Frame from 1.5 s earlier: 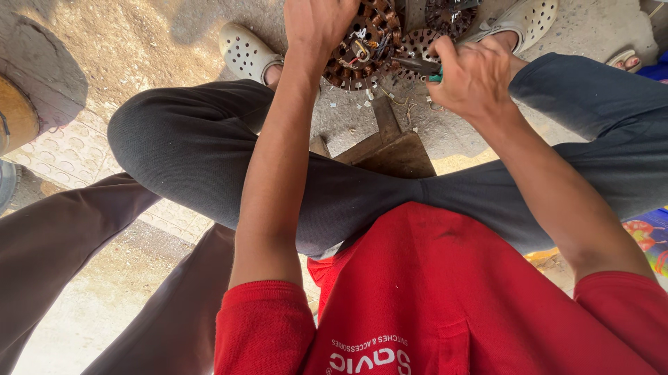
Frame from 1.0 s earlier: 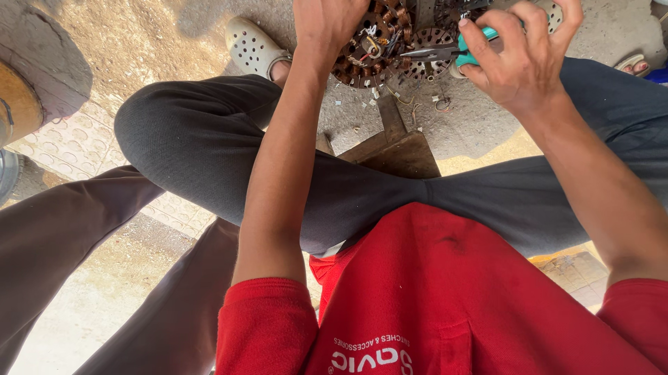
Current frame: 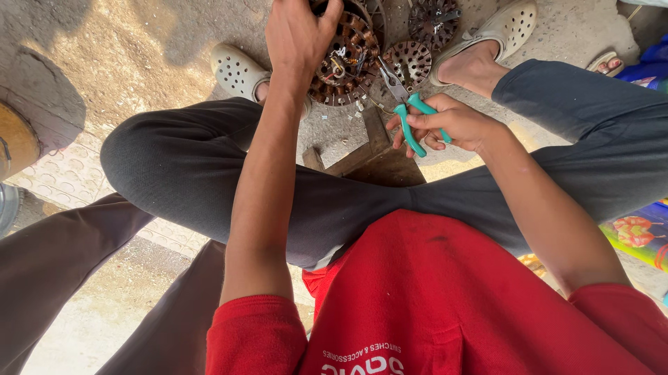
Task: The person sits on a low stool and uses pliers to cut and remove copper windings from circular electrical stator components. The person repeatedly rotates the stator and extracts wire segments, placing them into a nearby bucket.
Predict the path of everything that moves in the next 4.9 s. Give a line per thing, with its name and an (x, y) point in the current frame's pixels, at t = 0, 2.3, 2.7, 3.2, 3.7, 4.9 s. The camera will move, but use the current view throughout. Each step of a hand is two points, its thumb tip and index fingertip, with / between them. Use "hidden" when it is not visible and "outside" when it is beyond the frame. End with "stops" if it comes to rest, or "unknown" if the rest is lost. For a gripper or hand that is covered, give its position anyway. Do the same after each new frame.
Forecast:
teal-handled pliers: (405, 102) (435, 105) (379, 54) (382, 14) outside (401, 91)
large round stator in dark housing: (340, 60) hidden (331, 46) (333, 34) (342, 29) (340, 33)
right hand: (410, 120)/(395, 127) (429, 116)/(408, 125) (374, 64)/(354, 74) (370, 26)/(353, 39) outside (408, 108)/(409, 81)

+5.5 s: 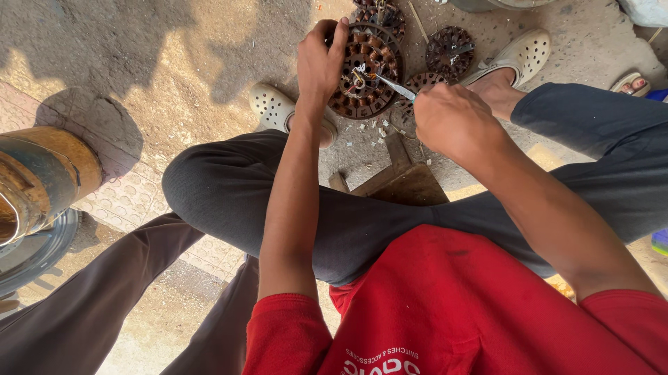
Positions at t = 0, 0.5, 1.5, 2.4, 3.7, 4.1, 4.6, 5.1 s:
teal-handled pliers: (411, 96) (404, 90) (410, 86) (418, 99) (406, 113) (413, 100) (417, 98) (397, 125)
left hand: (343, 21)/(338, 27) (338, 21)/(335, 28) (342, 21)/(338, 31) (352, 20)/(340, 30) (356, 20)/(342, 29) (355, 19)/(341, 29) (357, 22)/(342, 28) (389, 71)/(348, 16)
right hand: (431, 122)/(434, 118) (425, 107)/(427, 99) (413, 109)/(433, 107) (424, 110)/(433, 88) (408, 132)/(420, 113) (418, 111)/(427, 81) (418, 118)/(424, 86) (397, 156)/(389, 118)

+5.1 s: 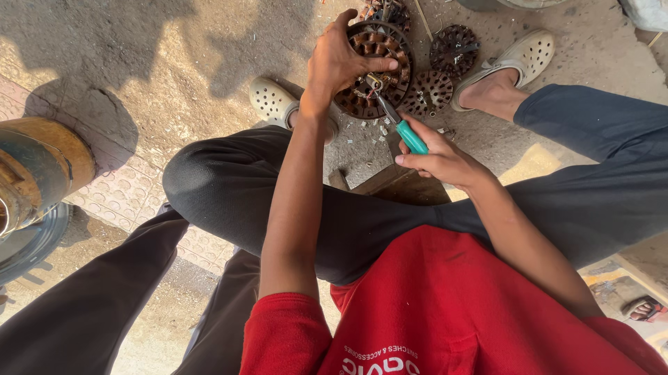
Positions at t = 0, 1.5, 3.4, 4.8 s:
teal-handled pliers: (401, 125) (421, 127) (457, 113) (447, 143)
left hand: (394, 69)/(353, 11) (397, 69)/(366, 14) unknown
right hand: (400, 156)/(393, 118) (442, 156)/(413, 119) (502, 128)/(490, 97) (472, 168)/(444, 145)

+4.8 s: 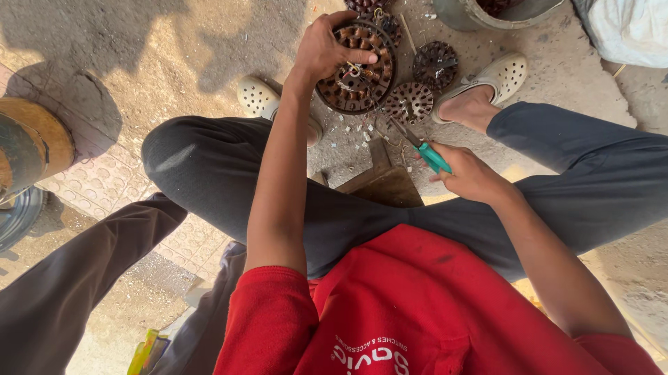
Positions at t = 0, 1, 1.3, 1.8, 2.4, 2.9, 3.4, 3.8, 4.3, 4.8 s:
teal-handled pliers: (422, 147) (406, 73) (399, 65) (401, 84) (396, 99) (388, 88) (392, 85) (401, 125) (417, 140) (462, 163)
thin red lead wire: hidden hidden hidden hidden hidden hidden (346, 82) (364, 86) (371, 98) (377, 105)
right hand: (444, 171)/(419, 149) (448, 74)/(414, 60) (433, 69)/(412, 52) (422, 108)/(427, 95) (412, 126)/(419, 120) (408, 108)/(411, 76) (404, 96)/(414, 88) (400, 146)/(408, 150) (426, 167)/(433, 157) (476, 184)/(483, 170)

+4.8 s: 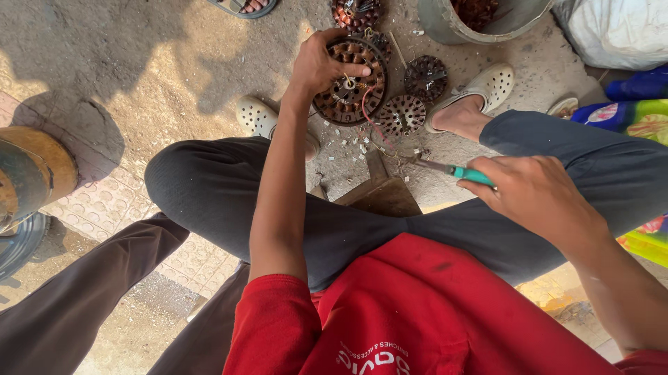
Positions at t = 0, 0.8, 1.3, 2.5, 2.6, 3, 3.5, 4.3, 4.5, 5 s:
teal-handled pliers: (455, 171) (407, 93) (411, 63) (423, 164) (409, 143) (391, 110) (390, 118) (403, 171) (412, 139) (416, 100)
right hand: (469, 190)/(475, 177) (425, 121)/(421, 82) (450, 82)/(430, 33) (444, 172)/(433, 150) (429, 160)/(422, 132) (405, 129)/(406, 99) (403, 136)/(415, 135) (430, 177)/(420, 163) (429, 157)/(422, 147) (437, 120)/(427, 96)

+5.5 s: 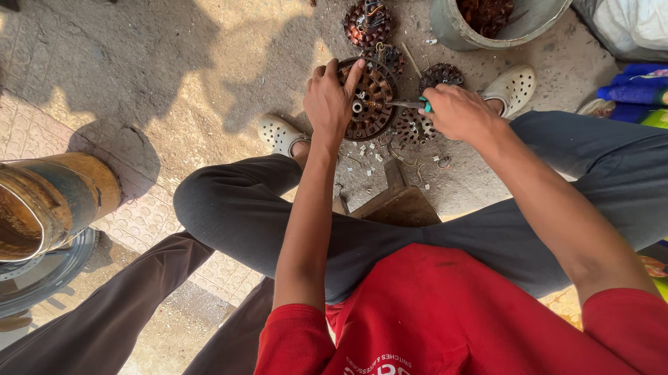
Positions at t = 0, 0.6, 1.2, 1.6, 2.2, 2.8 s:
teal-handled pliers: (421, 105) (393, 146) (486, 89) (467, 100) (414, 141) (407, 126)
small copper winding piece: (381, 103) (378, 107) (499, 45) hidden hidden hidden
left hand: (365, 65)/(334, 62) (370, 74)/(348, 66) (349, 56)/(332, 56) (341, 70)/(315, 68) (366, 70)/(339, 49) (366, 70)/(338, 52)
right hand: (430, 114)/(433, 103) (389, 151)/(392, 163) (465, 130)/(456, 93) (453, 119)/(450, 98) (424, 159)/(417, 130) (412, 137)/(411, 120)

